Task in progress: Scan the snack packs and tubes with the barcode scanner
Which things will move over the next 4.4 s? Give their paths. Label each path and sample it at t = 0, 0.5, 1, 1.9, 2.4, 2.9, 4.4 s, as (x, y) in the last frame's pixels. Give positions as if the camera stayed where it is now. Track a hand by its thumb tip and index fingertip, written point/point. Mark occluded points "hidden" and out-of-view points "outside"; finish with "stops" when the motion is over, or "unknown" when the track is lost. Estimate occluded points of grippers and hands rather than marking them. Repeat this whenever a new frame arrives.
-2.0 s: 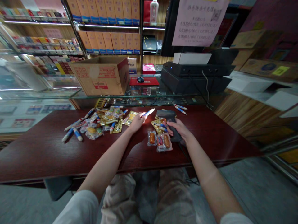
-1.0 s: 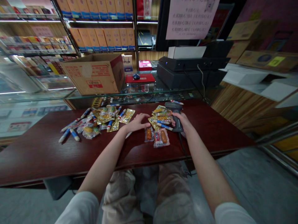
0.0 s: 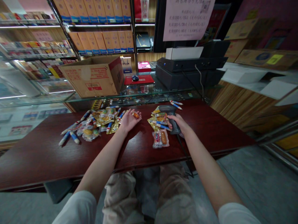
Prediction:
clear pack with orange snack: (136, 114) (140, 117) (141, 119) (129, 119) (129, 119) (129, 119) hidden
clear pack with red label: (157, 139) (157, 139) (157, 139) (157, 140) (149, 122) (141, 116) hidden
left hand: (134, 109)/(135, 112) (139, 111)/(142, 109) (140, 110)/(148, 112) (163, 144)/(168, 133) (153, 122)/(148, 118) (143, 115)/(143, 119) (129, 114)/(127, 111)
right hand: (167, 116)/(166, 117) (165, 120)/(166, 120) (163, 122)/(164, 122) (168, 116)/(167, 117) (167, 116)/(168, 117) (166, 117)/(167, 118) (164, 120)/(165, 120)

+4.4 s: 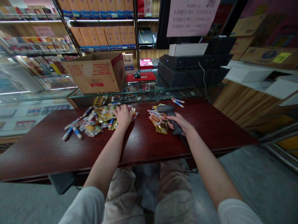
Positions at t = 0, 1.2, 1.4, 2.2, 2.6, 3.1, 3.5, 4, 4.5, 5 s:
dark barcode scanner: (171, 116) (171, 116) (170, 117) (172, 116) (179, 112) (182, 114) (177, 107) (169, 112) (166, 114) (173, 109)
clear pack with orange snack: (156, 119) (143, 113) (145, 113) hidden hidden (122, 113) stops
gold foil snack pack: (162, 128) (162, 128) (162, 128) (162, 128) (162, 128) (158, 121) (153, 119) (140, 105) (143, 110) (120, 107)
left hand: (131, 111)/(128, 108) (145, 111)/(146, 112) (147, 117)/(148, 111) (130, 111)/(129, 104) (137, 112)/(134, 105) (156, 122)/(159, 117) (154, 123)/(156, 116) (137, 113)/(138, 102) (137, 116)/(142, 105) (127, 111)/(122, 104)
right hand: (166, 118)/(166, 117) (166, 117)/(165, 118) (166, 117)/(165, 118) (167, 115)/(167, 116) (174, 110)/(174, 111) (178, 112)/(175, 114) (174, 105)/(175, 105) (164, 110)/(163, 111) (160, 114)/(161, 116) (168, 108)/(168, 108)

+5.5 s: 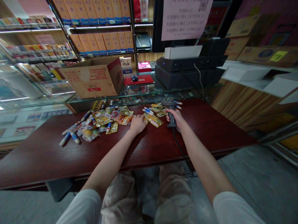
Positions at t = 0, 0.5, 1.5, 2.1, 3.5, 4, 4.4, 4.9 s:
dark barcode scanner: (171, 112) (168, 116) (166, 115) (165, 116) (164, 119) (169, 116) (176, 112) (179, 110)
gold foil snack pack: hidden (155, 115) (142, 112) (141, 112) (126, 112) (126, 114) (123, 112) (123, 112)
left hand: (146, 121)/(146, 118) (145, 117)/(146, 112) (142, 116)/(140, 107) (141, 113)/(138, 108) (127, 114)/(128, 107) (129, 116)/(130, 115) (156, 122)/(159, 116) (160, 117)/(160, 118)
right hand: (166, 110)/(167, 110) (163, 112)/(163, 112) (161, 114)/(160, 115) (161, 115)/(159, 115) (157, 118)/(158, 120) (164, 112)/(164, 114) (171, 108)/(172, 110) (174, 106)/(173, 108)

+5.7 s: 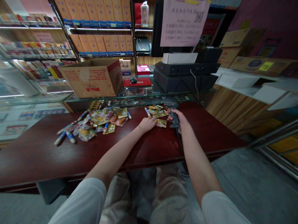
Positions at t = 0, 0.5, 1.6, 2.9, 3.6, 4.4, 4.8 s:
dark barcode scanner: (174, 114) (174, 114) (162, 117) (168, 115) (162, 116) stops
gold foil snack pack: (161, 123) (155, 121) (141, 110) (121, 113) stops
blue-labelled snack tube: (148, 113) (148, 113) hidden (141, 112) (144, 111) (145, 109) (144, 108)
left hand: (157, 124)/(156, 122) (157, 121)/(155, 121) (142, 114)/(142, 107) (139, 115)/(141, 115) (143, 113)/(143, 110) (139, 109)/(139, 113) (138, 105)/(141, 114)
right hand: (170, 110)/(170, 111) (170, 110)/(169, 110) (157, 118)/(158, 118) (163, 113)/(163, 115) (158, 114)/(158, 115) stops

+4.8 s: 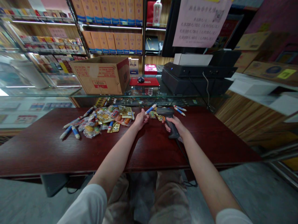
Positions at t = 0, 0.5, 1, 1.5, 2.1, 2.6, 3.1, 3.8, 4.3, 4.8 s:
dark barcode scanner: (170, 120) (168, 121) (173, 119) (175, 119) (171, 120) (171, 120) (172, 119) (180, 116) (182, 116) (172, 118)
blue-labelled snack tube: (150, 110) (150, 113) (137, 106) (124, 110) (124, 110) (124, 110) (124, 110) hidden hidden hidden
clear pack with green label: (152, 115) (152, 115) (152, 115) (154, 115) (151, 114) (150, 113) (151, 113) (119, 111) hidden hidden
clear pack with yellow snack: (158, 109) (158, 109) (158, 109) (158, 109) (158, 109) (158, 109) (158, 109) (158, 109) (159, 109) (146, 112)
left hand: (145, 106)/(147, 114) (151, 111)/(148, 114) (134, 110)/(134, 110) (151, 117)/(150, 111) (147, 118)/(149, 112) (150, 116)/(149, 111) (149, 117)/(149, 111) (131, 112)/(130, 105) (160, 112)/(160, 108) (146, 109)/(147, 113)
right hand: (166, 118)/(165, 118) (163, 120)/(163, 120) (168, 117)/(168, 116) (170, 116)/(171, 117) (166, 118)/(167, 117) (166, 118)/(167, 118) (167, 117)/(169, 117) (175, 113)/(176, 113) (176, 113)/(178, 114) (168, 116)/(168, 117)

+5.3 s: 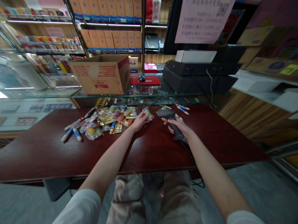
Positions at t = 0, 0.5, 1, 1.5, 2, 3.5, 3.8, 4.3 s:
dark barcode scanner: (171, 121) (171, 122) (178, 118) (193, 117) stops
clear pack with yellow snack: (148, 114) (147, 114) (124, 109) hidden hidden hidden hidden hidden
gold foil snack pack: (163, 110) (163, 110) (163, 110) (163, 110) (164, 108) (133, 110) (130, 111) (130, 111)
left hand: (150, 114)/(149, 115) (149, 114)/(147, 116) (128, 111)/(129, 108) (149, 112)/(148, 103) (163, 113)/(159, 108) (134, 115)/(131, 113) (160, 114)/(158, 112) (165, 116)/(163, 110)
right hand: (167, 120)/(166, 120) (166, 122)/(166, 122) (173, 116)/(173, 117) (189, 114)/(187, 115) (190, 114)/(187, 117) (190, 113)/(189, 115) (192, 112)/(191, 113) (189, 114)/(188, 115)

